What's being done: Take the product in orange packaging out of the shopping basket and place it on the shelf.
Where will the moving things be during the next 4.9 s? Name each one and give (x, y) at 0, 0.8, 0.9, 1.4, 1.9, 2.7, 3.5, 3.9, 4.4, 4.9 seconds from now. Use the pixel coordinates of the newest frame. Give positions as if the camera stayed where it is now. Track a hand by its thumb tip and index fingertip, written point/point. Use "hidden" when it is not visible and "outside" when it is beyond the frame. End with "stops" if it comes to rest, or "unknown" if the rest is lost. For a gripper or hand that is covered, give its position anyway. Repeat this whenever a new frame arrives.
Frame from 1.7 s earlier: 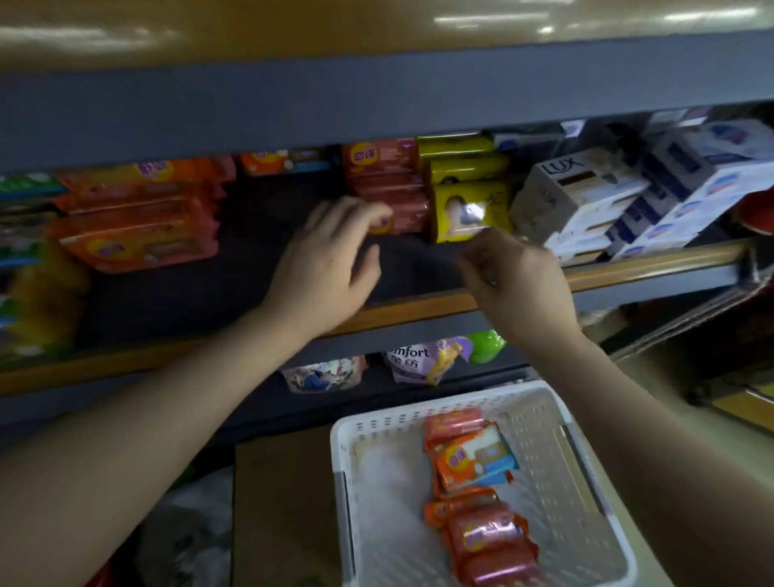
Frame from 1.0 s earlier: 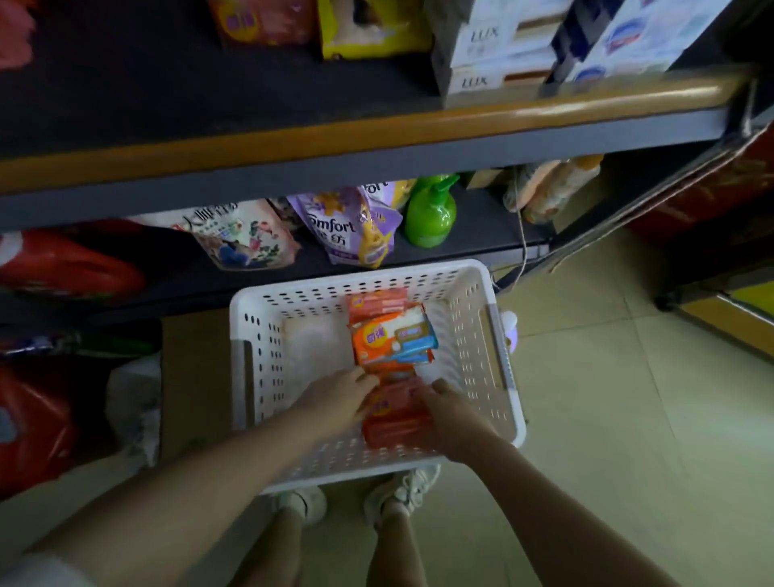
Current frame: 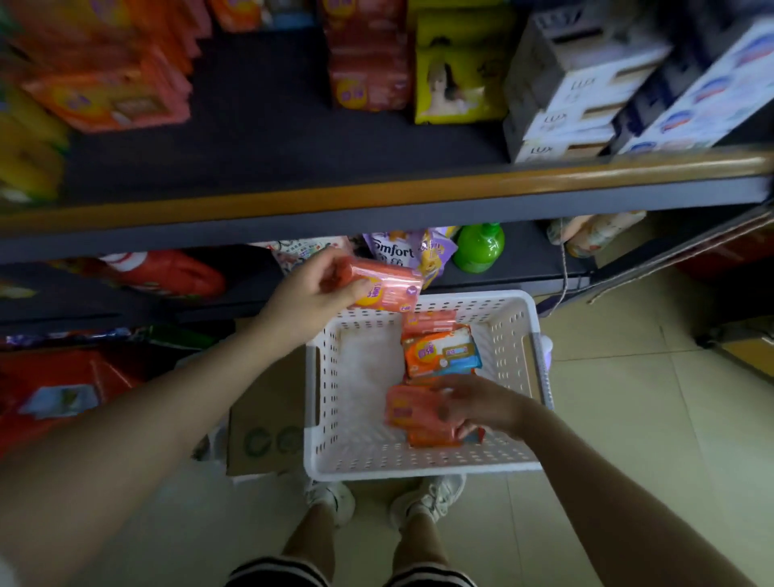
pink wrapped soap bar: (381, 286) (358, 102) (366, 101) stops
pink wrapped soap bar: (421, 409) (384, 125) (374, 140) (374, 134) stops
pink wrapped soap bar: (429, 322) (429, 322) (429, 322) (429, 322) (429, 322) (432, 324) (373, 328) (346, 159) (362, 163) (353, 163)
pair of orange and blue soap packs: (441, 352) (441, 352) (441, 352) (441, 352) (441, 352) (435, 378) (452, 423) (438, 268) (443, 257) (369, 254)
left hand: (373, 283)/(364, 266) (337, 111)/(326, 89) (346, 109)/(336, 98) (315, 120)/(329, 100) (398, 328)/(413, 318) (410, 362)/(410, 330) (359, 332)/(362, 320) (326, 150)/(321, 141) (336, 153)/(307, 130) (355, 279)/(344, 203)
right hand: (435, 418)/(419, 395) (386, 135)/(404, 104) (388, 139)/(399, 108) (392, 123)/(428, 85) (482, 330)/(486, 321) (440, 398)/(446, 346) (452, 423)/(440, 395) (447, 286)/(452, 247) (456, 258)/(467, 220) (383, 259)/(418, 218)

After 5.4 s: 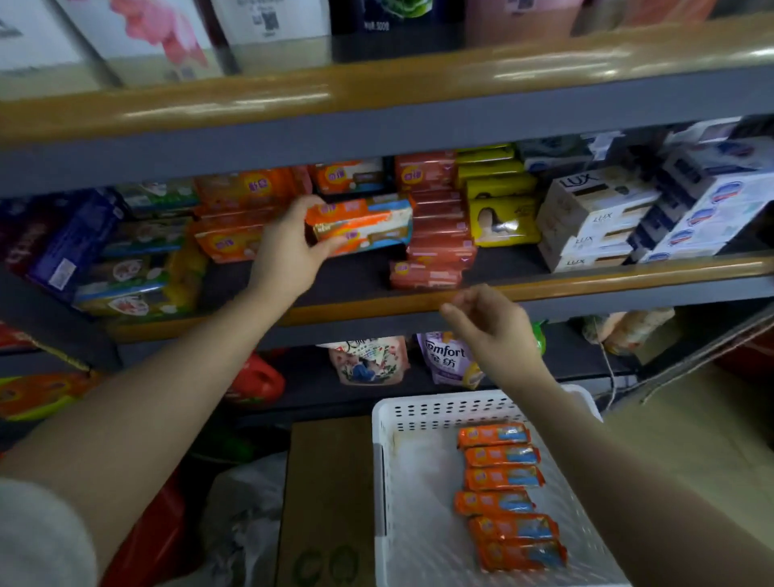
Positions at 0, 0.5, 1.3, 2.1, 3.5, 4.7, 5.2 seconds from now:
pair of orange and blue soap packs: (360, 224) (360, 201) (349, 185) stops
orange and blue soap pack: (495, 502) (495, 502) (495, 502) (492, 501) (437, 512) (323, 235) (340, 200)
orange and blue soap pack: (513, 528) (513, 528) (513, 528) (509, 525) (497, 511) (352, 257) (345, 230)
left hand: (346, 237)/(324, 204) (341, 201)/(323, 178) (467, 384)/(476, 373) (477, 519)/(465, 489) (440, 523)/(439, 487) (314, 239)/(293, 217) (317, 211)/(310, 204)
right hand: (440, 304)/(450, 309) (424, 247)/(428, 249) (516, 396)/(514, 399) (528, 518)/(517, 514) (515, 520)/(516, 505) (368, 247)/(390, 257) (350, 228)/(372, 208)

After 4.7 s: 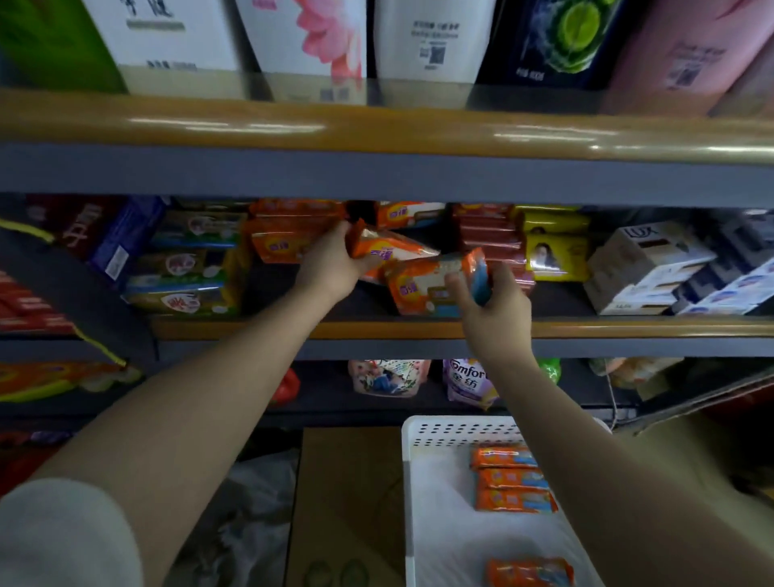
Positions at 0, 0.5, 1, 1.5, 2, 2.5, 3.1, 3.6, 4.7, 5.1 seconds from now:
orange and blue soap pack: (389, 252) (400, 216) (406, 214) stops
orange and blue soap pack: (437, 284) (416, 251) (406, 243) (413, 265) (408, 256) stops
orange and blue soap pack: (530, 573) (530, 573) (530, 573) (530, 573) (530, 573) (530, 573) (531, 547) (537, 463) (403, 284) (391, 297)
orange and blue soap pack: (516, 500) (516, 500) (516, 500) (516, 500) (516, 500) (516, 500) (521, 500) (489, 386) (344, 285) (380, 266)
left hand: (380, 255)/(355, 228) (375, 224)/(365, 214) (377, 207)/(373, 192) (396, 226)/(379, 189) (460, 330)/(468, 315) (507, 517)/(508, 497) (503, 510)/(498, 484) (477, 393)/(461, 364) (340, 258)/(355, 249) (371, 260)/(373, 253)
right hand: (449, 275)/(468, 286) (421, 249)/(440, 231) (425, 252)/(432, 213) (432, 259)/(429, 241) (541, 330)/(537, 333) outside/(549, 551) (548, 555)/(547, 538) (549, 449)/(565, 445) (432, 275)/(426, 266) (412, 306)/(408, 278)

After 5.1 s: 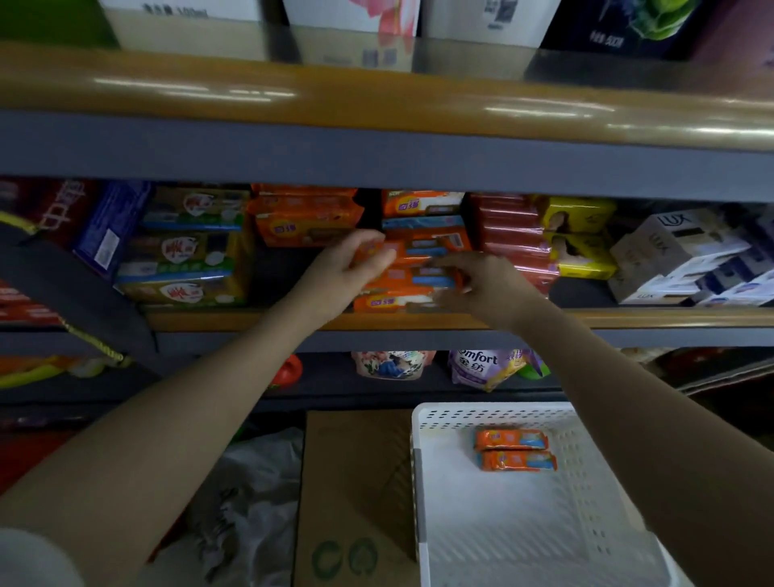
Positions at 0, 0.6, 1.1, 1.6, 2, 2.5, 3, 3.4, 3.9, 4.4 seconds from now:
orange and blue soap pack: (409, 286) (420, 281) (411, 282) (415, 282) (411, 278) (435, 248) stops
orange and blue soap pack: (399, 253) (421, 250) (416, 253) (422, 256) (417, 248) (440, 229) (429, 233) stops
orange and blue soap pack: (519, 461) (519, 461) (519, 461) (519, 461) (519, 461) (519, 461) (519, 461) (513, 460) (528, 490) (552, 424)
orange and blue soap pack: (512, 439) (512, 439) (512, 439) (512, 439) (512, 439) (512, 439) (512, 439) (519, 437) (508, 441) (511, 363)
left hand: (392, 248)/(391, 239) (412, 293)/(404, 232) (405, 294)/(386, 243) (400, 290)/(408, 241) (399, 288)/(378, 238) (416, 259)/(402, 212) (543, 453)/(539, 436) (497, 456)/(502, 435) (493, 460)/(489, 433) (516, 369)/(484, 347)
right hand: (434, 297)/(427, 266) (450, 261)/(440, 219) (445, 261)/(440, 220) (456, 209)/(456, 200) (468, 228)/(456, 196) (539, 250)/(524, 242) (585, 471)/(571, 459) (542, 479)/(535, 455) (557, 528)/(555, 498) (564, 443)/(584, 422)

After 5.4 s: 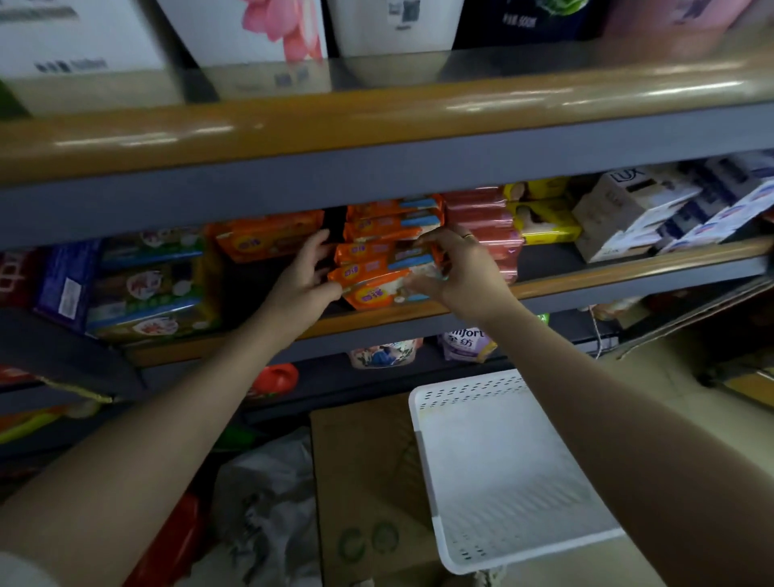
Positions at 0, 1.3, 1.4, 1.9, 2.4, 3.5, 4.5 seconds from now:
orange and blue soap pack: (389, 284) (423, 278) stops
orange and blue soap pack: (375, 253) (411, 261) (415, 260) (414, 261) stops
left hand: (346, 280)/(333, 226) (418, 285)/(369, 221) (423, 285)/(375, 221) (418, 265)/(382, 212) (420, 290)/(369, 230) (376, 222)/(333, 206) (480, 323)/(475, 300)
right hand: (401, 282)/(414, 241) (517, 261)/(472, 237) (521, 258)/(477, 235) (435, 269)/(437, 201) (380, 211)/(380, 171) (398, 198)/(401, 170) (496, 269)/(477, 232)

